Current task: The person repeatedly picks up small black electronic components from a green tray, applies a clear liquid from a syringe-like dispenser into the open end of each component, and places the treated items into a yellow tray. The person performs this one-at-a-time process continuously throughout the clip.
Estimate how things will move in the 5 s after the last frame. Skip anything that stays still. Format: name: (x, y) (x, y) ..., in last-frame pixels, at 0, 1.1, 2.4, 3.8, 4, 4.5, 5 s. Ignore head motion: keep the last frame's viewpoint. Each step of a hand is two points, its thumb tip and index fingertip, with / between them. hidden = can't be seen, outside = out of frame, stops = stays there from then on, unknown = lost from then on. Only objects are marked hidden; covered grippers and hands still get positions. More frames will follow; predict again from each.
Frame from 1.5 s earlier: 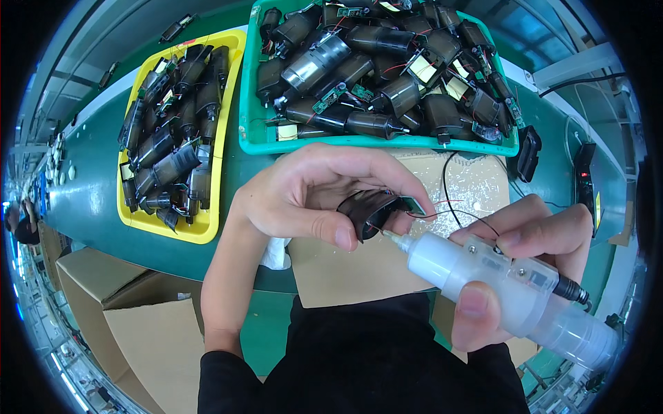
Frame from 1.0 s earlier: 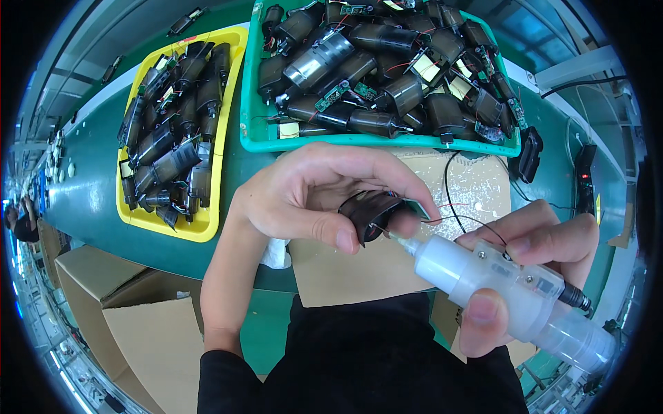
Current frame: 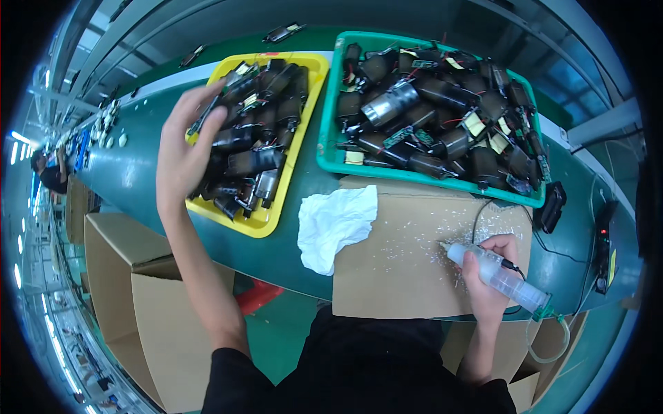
clear syringe glue dispenser: (495, 276) (528, 262) (527, 298) (523, 304) stops
black component with circuit board: (282, 33) (368, 85) (423, 220) (422, 225) stops
left hand: (225, 107)/(225, 83) (333, 48)/(391, 67) (400, 263)/(445, 200) (403, 270)/(453, 211) (407, 271)/(445, 206) (402, 271)/(452, 213) (401, 272)/(451, 214)
right hand: (467, 254)/(483, 248) (494, 231)/(514, 220) (502, 304)/(541, 252) (496, 315)/(542, 262) stops

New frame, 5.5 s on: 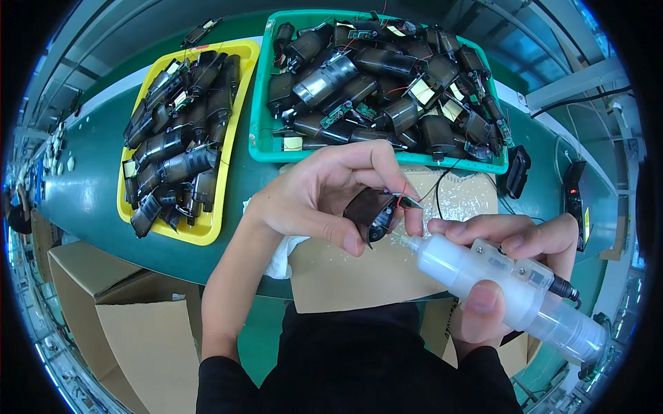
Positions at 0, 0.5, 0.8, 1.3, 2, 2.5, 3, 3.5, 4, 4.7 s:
clear syringe glue dispenser: (508, 293) (468, 260) (455, 247) (451, 255) (470, 259) (520, 284) (492, 309) (486, 310) (479, 316) (480, 321)
black component with circuit board: (373, 212) (266, 139) (137, 181) (145, 175) stops
black component with circuit board: hidden (194, 33) (194, 33) (213, 15) outside (386, 198) (383, 210) (377, 216) (371, 219) (374, 223)
left hand: (354, 265)/(401, 194) (273, 160)/(280, 105) (147, 163)/(140, 137) (259, 17)/outside outside (379, 194)/(418, 173) (378, 248)/(413, 188) (375, 273)/(414, 199) (372, 278)/(412, 207) (366, 288)/(414, 217)
right hand: (481, 309)/(519, 238) (428, 238)/(453, 218) (414, 230)/(430, 215) (410, 238)/(426, 224) (416, 247)/(437, 222) (520, 288)/(513, 225) (428, 303)/(482, 247) (420, 297)/(471, 250) (419, 300)/(462, 253) (422, 313)/(469, 264)

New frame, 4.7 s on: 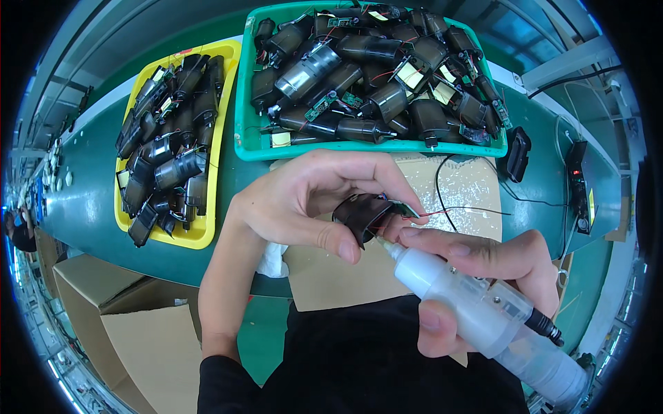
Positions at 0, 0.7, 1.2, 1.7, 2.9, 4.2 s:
clear syringe glue dispenser: (483, 319) (486, 321) (492, 319) (480, 263) (451, 258) (502, 313)
black component with circuit board: (366, 216) (361, 220) (365, 220) (258, 128) hidden hidden
glossy black component with circuit board: (307, 71) (307, 71) (307, 71) (307, 71) (277, 52) (392, 206)
left hand: (353, 289)/(407, 208) (348, 293)/(408, 214) (350, 294)/(412, 213) (272, 152)/(283, 92) (265, 49)/(260, 14) (376, 229)/(425, 178)
right hand: (420, 311)/(468, 258) (419, 312)/(471, 256) (419, 317)/(471, 257) (428, 239)/(452, 216) (407, 240)/(425, 225) (434, 302)/(490, 246)

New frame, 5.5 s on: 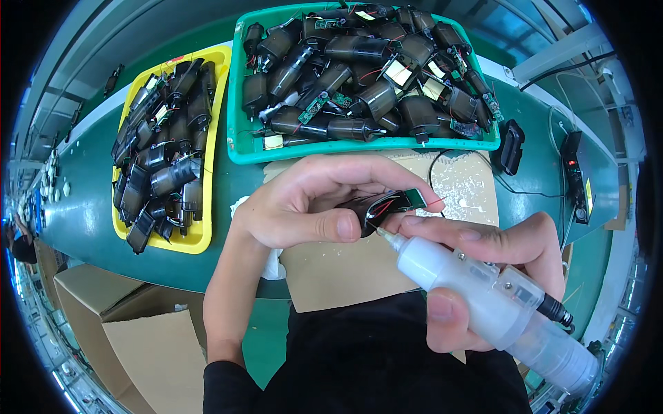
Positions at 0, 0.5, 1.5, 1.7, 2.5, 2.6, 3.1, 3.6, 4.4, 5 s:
clear syringe glue dispenser: (489, 308) (489, 312) (493, 308) (496, 310) (463, 240) (463, 240) (475, 243) (524, 295) (485, 302) (486, 306)
black component with circuit board: (289, 71) (289, 71) (289, 71) (289, 71) (289, 71) (283, 51) (259, 39) (366, 192) (364, 205) (365, 210)
left hand: (369, 241)/(413, 191) (362, 248)/(409, 195) (363, 247)/(414, 195) (362, 228)/(416, 184) (224, 82)/(220, 62) (278, 78)/(271, 53) (287, 56)/(297, 28) (353, 199)/(403, 159) (361, 245)/(404, 176) (360, 254)/(405, 185)
right hand: (427, 297)/(475, 241) (422, 304)/(475, 242) (428, 304)/(481, 241) (448, 315)/(490, 241) (413, 222)/(429, 211) (413, 223)/(429, 211) (422, 222)/(439, 209) (478, 297)/(509, 216) (412, 291)/(467, 231) (414, 294)/(470, 240)

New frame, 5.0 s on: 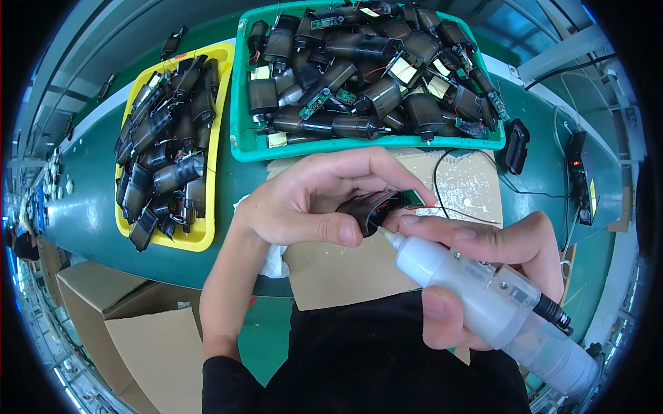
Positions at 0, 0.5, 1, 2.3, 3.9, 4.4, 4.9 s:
clear syringe glue dispenser: (489, 309) (488, 313) (489, 315) (471, 236) (546, 256) (507, 271) (501, 278)
black component with circuit board: hidden hidden hidden (176, 29) (381, 151) (380, 182) (379, 186)
left hand: (364, 255)/(410, 184) (358, 266)/(407, 196) (354, 268)/(411, 201) (185, 117)/(180, 67) (360, 131)/(413, 123) (369, 205)/(408, 161) unknown
right hand: (417, 296)/(474, 242) (419, 304)/(475, 252) (416, 310)/(476, 249) (422, 217)/(438, 204) (521, 242)/(527, 191) (435, 259)/(484, 207) (422, 268)/(476, 215)

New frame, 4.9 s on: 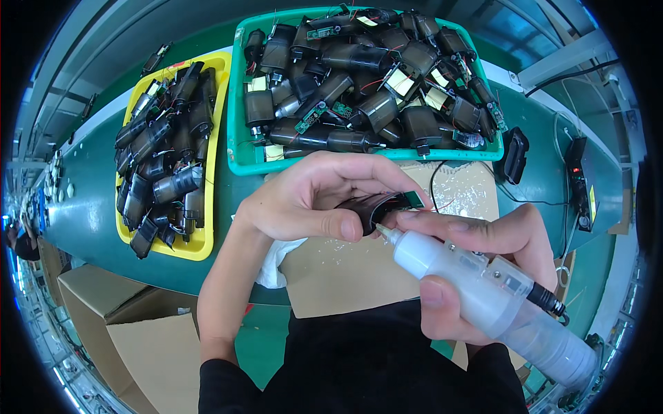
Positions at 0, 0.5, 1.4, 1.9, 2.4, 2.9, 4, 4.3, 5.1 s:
clear syringe glue dispenser: (489, 300) (489, 304) (487, 310) (487, 311) (491, 312) (516, 311) (468, 254) (468, 254) (511, 312)
black component with circuit board: (370, 210) (367, 215) (361, 223) (359, 224) (359, 226) (361, 185) hidden hidden hidden
right hand: (412, 288)/(467, 237) (416, 290)/(468, 239) (419, 304)/(467, 243) (420, 302)/(469, 244) (420, 306)/(469, 245) (472, 298)/(499, 228) (418, 231)/(433, 222) (417, 232)/(432, 221) (474, 315)/(510, 229)

